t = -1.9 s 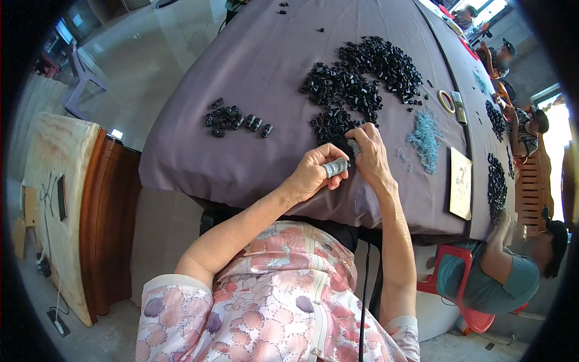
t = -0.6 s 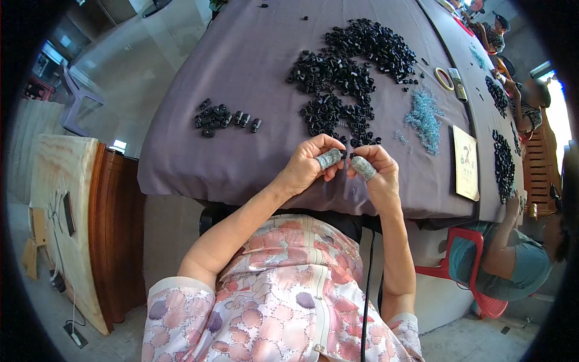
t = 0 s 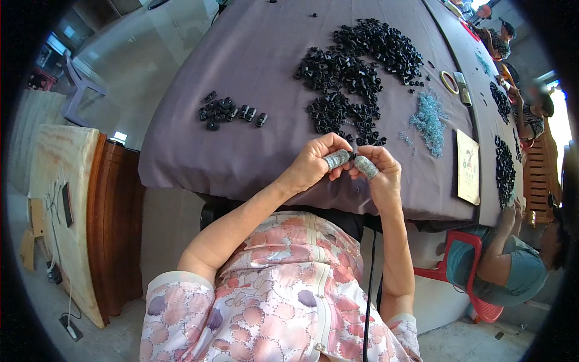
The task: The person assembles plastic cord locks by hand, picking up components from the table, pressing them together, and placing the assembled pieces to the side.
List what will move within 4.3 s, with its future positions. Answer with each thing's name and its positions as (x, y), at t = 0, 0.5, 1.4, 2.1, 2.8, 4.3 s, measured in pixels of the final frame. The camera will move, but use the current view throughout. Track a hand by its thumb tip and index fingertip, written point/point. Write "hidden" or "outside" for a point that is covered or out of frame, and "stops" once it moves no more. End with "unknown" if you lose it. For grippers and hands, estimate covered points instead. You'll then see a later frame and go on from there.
black plastic cord lock: (351, 156) (351, 158) (353, 166) (352, 162) (350, 158) (331, 134)
left hand: (346, 156)/(350, 151) (346, 158)/(351, 154) (343, 166)/(351, 163) (342, 165)/(349, 164) (345, 155)/(348, 153) (324, 131)/(328, 128)
right hand: (359, 159)/(357, 151) (359, 164)/(357, 158) (358, 171)/(358, 169) (350, 171)/(356, 169) (358, 158)/(360, 158) (368, 134)/(364, 122)

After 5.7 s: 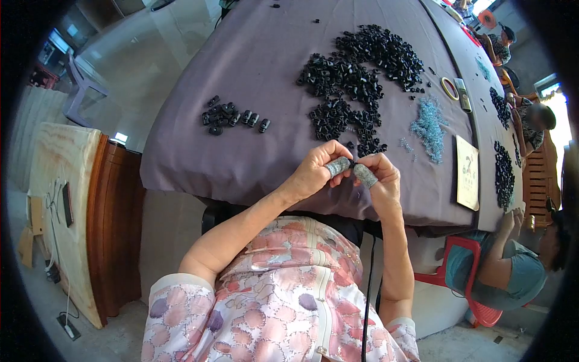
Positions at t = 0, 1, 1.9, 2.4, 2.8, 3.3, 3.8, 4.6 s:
black plastic cord lock: (351, 164) hidden (349, 161) (351, 162) (352, 169) (351, 164) (349, 159) (343, 148)
left hand: (345, 163)/(351, 159) (344, 177)/(351, 177) (342, 161)/(348, 156) (345, 162)/(350, 158) (345, 168)/(352, 165) (344, 172)/(351, 172) (343, 159)/(346, 154) (336, 150)/(337, 142)
right hand: (358, 169)/(359, 165) (354, 179)/(360, 180) (358, 169)/(355, 161) (358, 166)/(357, 166) (357, 169)/(360, 171) (354, 174)/(360, 177) (357, 167)/(358, 160) (367, 145)/(364, 134)

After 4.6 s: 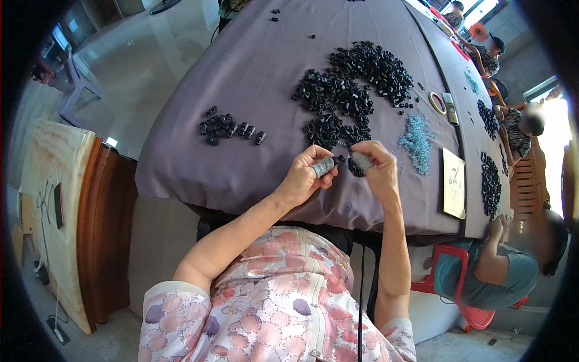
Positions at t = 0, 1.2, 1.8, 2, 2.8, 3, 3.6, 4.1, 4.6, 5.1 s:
black plastic cord lock: (336, 161) (343, 170) (345, 175) (344, 175) hidden hidden hidden (339, 169) stops
left hand: (329, 162)/(330, 156) (335, 170)/(341, 165) (337, 174)/(343, 170) (338, 174)/(343, 170) (338, 183)/(344, 182) (338, 185)/(343, 184) (337, 180)/(343, 179) (332, 168)/(338, 164) (331, 169)/(342, 159) (331, 168)/(342, 162)
right hand: (357, 158)/(355, 148) (353, 177)/(353, 172) (352, 177)/(351, 177) (350, 178)/(350, 178) (344, 190)/(350, 189) (344, 190)/(350, 190) (343, 186)/(348, 185) (354, 177)/(354, 175) (365, 155)/(363, 148) (375, 140)/(367, 130)

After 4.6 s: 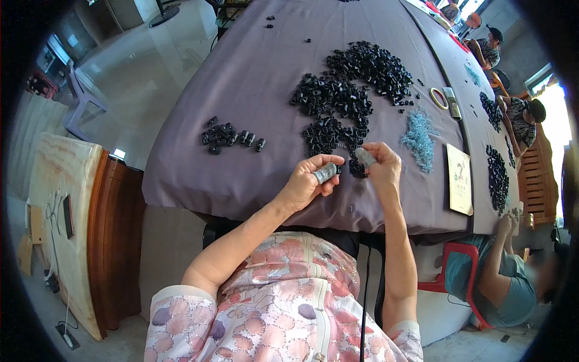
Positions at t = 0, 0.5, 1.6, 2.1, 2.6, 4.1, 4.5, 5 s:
left hand: (330, 172)/(341, 161) (331, 171)/(341, 164) (334, 175)/(341, 167) (337, 177)/(342, 172) (339, 177)/(343, 174) (339, 184)/(344, 182) (339, 186)/(345, 185) (339, 188)/(343, 187)
right hand: (365, 156)/(362, 149) (375, 140)/(367, 130) (359, 176)/(356, 170) (352, 181)/(349, 176) (351, 182)/(349, 178) (347, 187)/(349, 187) (347, 189)/(352, 190) (345, 189)/(354, 191)

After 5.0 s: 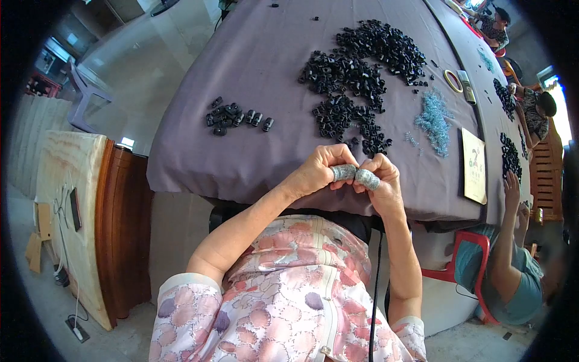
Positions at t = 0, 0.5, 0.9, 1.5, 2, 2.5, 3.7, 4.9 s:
left hand: (352, 169)/(356, 169) (351, 173)/(356, 174) (349, 171)/(358, 172) (351, 169)/(360, 162) (350, 160)/(356, 154) (351, 156)/(356, 153) (321, 138)/(330, 129) (296, 112)/(297, 104)
right hand: (359, 172)/(368, 173) (358, 177)/(365, 177) (356, 176)/(364, 177) (352, 177)/(356, 164) (351, 179)/(357, 156) (353, 174)/(360, 159) (422, 157)/(424, 149) (423, 155)/(427, 154)

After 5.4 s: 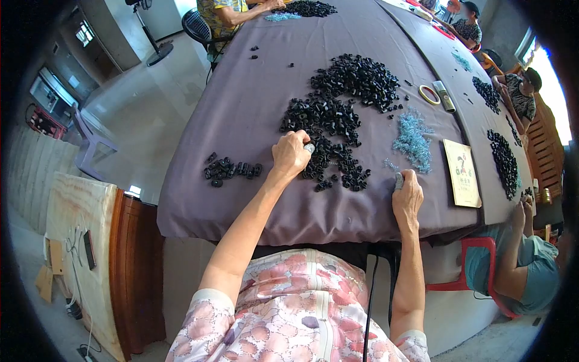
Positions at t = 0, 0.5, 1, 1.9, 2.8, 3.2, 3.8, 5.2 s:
black plastic cord lock body: hidden (317, 171) (335, 190) hidden (337, 193) (335, 189) (337, 193) (336, 198)
small blue metal spring: hidden (396, 169) (345, 189) hidden hidden hidden hidden hidden
small black plastic plunger: hidden hidden hidden hidden hidden (362, 157) (342, 193) hidden
left hand: (309, 147)/(306, 143) (314, 176)/(313, 171) (329, 199)/(335, 184) (331, 201)/(338, 192) (331, 196)/(338, 189) (328, 193)/(335, 184) (329, 195)/(337, 189) (331, 197)/(334, 195)
right hand: (401, 178)/(404, 175) (402, 178)/(400, 170) (357, 202)/(351, 190) (349, 202)/(342, 192) (363, 148)/(362, 140) (370, 162)/(365, 153) (346, 196)/(343, 189) (342, 200)/(343, 198)

